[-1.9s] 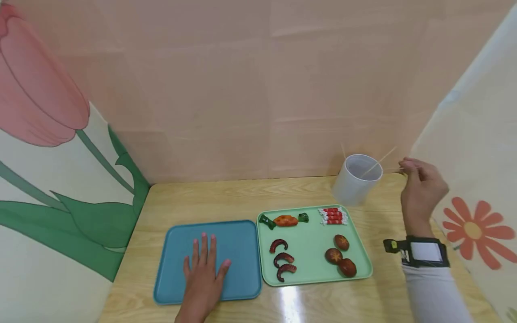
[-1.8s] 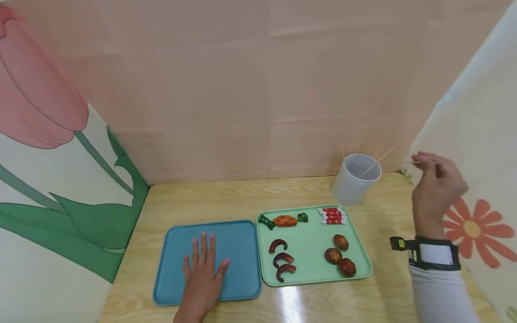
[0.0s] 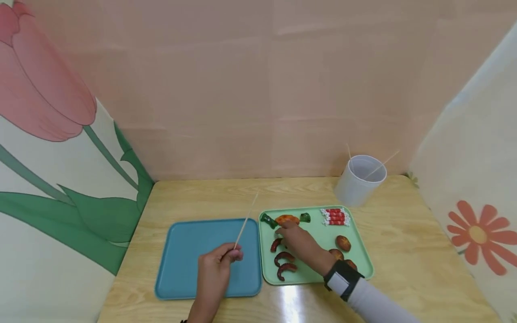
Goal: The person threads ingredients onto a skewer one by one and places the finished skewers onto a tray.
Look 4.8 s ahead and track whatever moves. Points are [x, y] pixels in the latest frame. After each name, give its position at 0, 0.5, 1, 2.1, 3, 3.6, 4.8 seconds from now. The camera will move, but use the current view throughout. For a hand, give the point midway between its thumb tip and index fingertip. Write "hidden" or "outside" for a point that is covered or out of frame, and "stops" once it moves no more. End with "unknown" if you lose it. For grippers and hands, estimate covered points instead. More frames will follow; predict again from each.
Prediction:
thin wooden skewer: [246, 222] [244, 220] [259, 227] [262, 227] [263, 227] [261, 229] [260, 225]
curved dark red octopus tentacle: [277, 242] [277, 229] [283, 189] [278, 187] [277, 193] [276, 198] [268, 205]
left hand: [254, 248] [253, 248] [265, 256] [270, 257] [273, 255] [268, 252] [262, 246]
right hand: [292, 239] [293, 228] [297, 190] [292, 189] [291, 194] [290, 202] [281, 207]

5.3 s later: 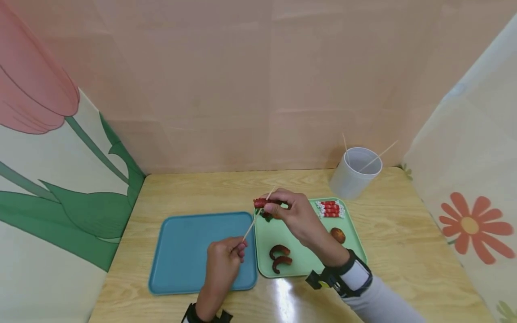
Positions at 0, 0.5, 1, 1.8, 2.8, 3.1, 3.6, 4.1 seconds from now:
thin wooden skewer: [254, 222] [257, 211] [255, 204] [251, 204] [248, 205] [248, 206] [250, 208] [258, 213]
curved dark red octopus tentacle: [263, 203] [249, 227] [249, 217] [248, 216] [245, 219] [245, 219] [247, 221] [251, 228]
curved dark red octopus tentacle: [279, 249] [279, 249] [279, 249] [279, 249] [274, 229] [275, 230] [273, 218] [283, 186]
left hand: [256, 244] [260, 240] [262, 230] [255, 235] [252, 237] [252, 237] [253, 239] [256, 243]
right hand: [276, 206] [262, 221] [259, 217] [279, 232] [285, 231] [288, 231] [283, 215] [296, 183]

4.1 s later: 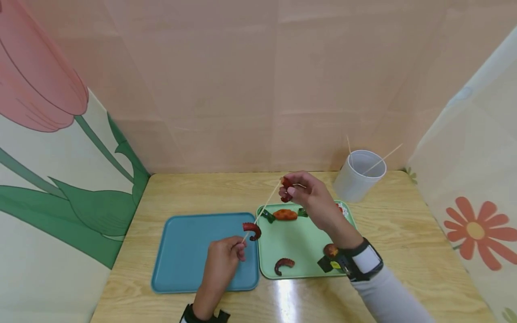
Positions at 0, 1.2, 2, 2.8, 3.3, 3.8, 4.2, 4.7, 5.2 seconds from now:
thin wooden skewer: [261, 214] [266, 214] [265, 217] [262, 218] [259, 219] [262, 213] [263, 208] [252, 206] [250, 206]
curved dark red octopus tentacle: [254, 228] [256, 230] [257, 230] [252, 231] [250, 232] [255, 227] [254, 221] [245, 220] [243, 220]
curved dark red octopus tentacle: [286, 187] [289, 185] [285, 190] [280, 196] [277, 196] [262, 211] [262, 206] [253, 205] [250, 205]
left hand: [258, 244] [259, 246] [256, 244] [253, 245] [252, 245] [257, 243] [257, 235] [249, 234] [247, 235]
right hand: [299, 184] [300, 182] [297, 190] [294, 197] [290, 198] [277, 213] [275, 208] [290, 265] [295, 260]

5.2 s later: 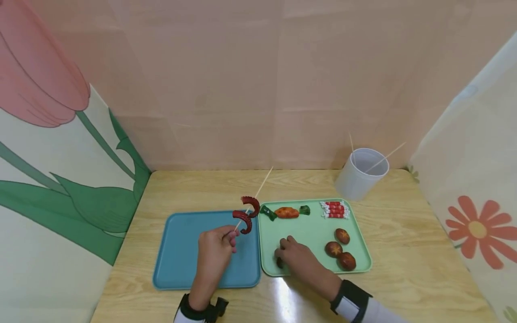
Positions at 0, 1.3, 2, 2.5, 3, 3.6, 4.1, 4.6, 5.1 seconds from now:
thin wooden skewer: [252, 204] [257, 206] [268, 216] [269, 215] [269, 215] [268, 214] [268, 216] [270, 211] [236, 217]
curved dark red octopus tentacle: [245, 218] [248, 221] [255, 230] [257, 229] [257, 228] [256, 228] [254, 230] [257, 224] [231, 227]
curved dark red octopus tentacle: [253, 203] [257, 207] [268, 218] [269, 217] [270, 216] [269, 215] [266, 217] [270, 213] [240, 212]
curved dark red octopus tentacle: [279, 260] [293, 230] [297, 184] [299, 186] [297, 186] [294, 191] [289, 194] [280, 201] [246, 200]
left hand: [249, 232] [253, 234] [259, 241] [260, 241] [260, 240] [258, 241] [257, 242] [259, 237] [237, 243]
right hand: [297, 258] [309, 234] [313, 180] [311, 180] [311, 182] [307, 190] [303, 192] [291, 200] [302, 198]

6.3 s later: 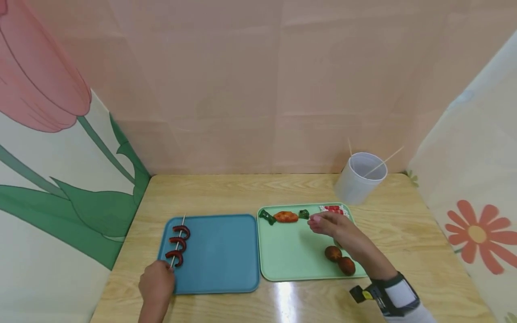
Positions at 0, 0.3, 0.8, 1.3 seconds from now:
thin wooden skewer: [175, 254] [174, 255] [174, 254] [180, 237]
left hand: [183, 271] [183, 273] [184, 261] [208, 237]
right hand: [326, 219] [336, 212] [386, 179] [398, 162]

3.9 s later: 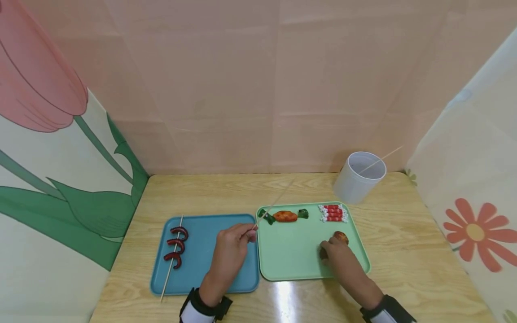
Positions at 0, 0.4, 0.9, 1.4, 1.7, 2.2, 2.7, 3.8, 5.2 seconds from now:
thin wooden skewer: [273, 205] [273, 205] [270, 209] [281, 219] [284, 218] [284, 218] [285, 219] [286, 214] [282, 220]
round brown mushroom: [324, 252] [323, 251] [312, 224] [318, 200] [319, 197] [319, 198] [319, 197] [305, 203] [272, 230]
left hand: [270, 229] [269, 230] [266, 235] [268, 240] [268, 240] [269, 239] [270, 238] [272, 237] [276, 237]
right hand: [335, 257] [336, 253] [323, 225] [333, 200] [334, 198] [333, 199] [334, 200] [319, 204] [288, 234]

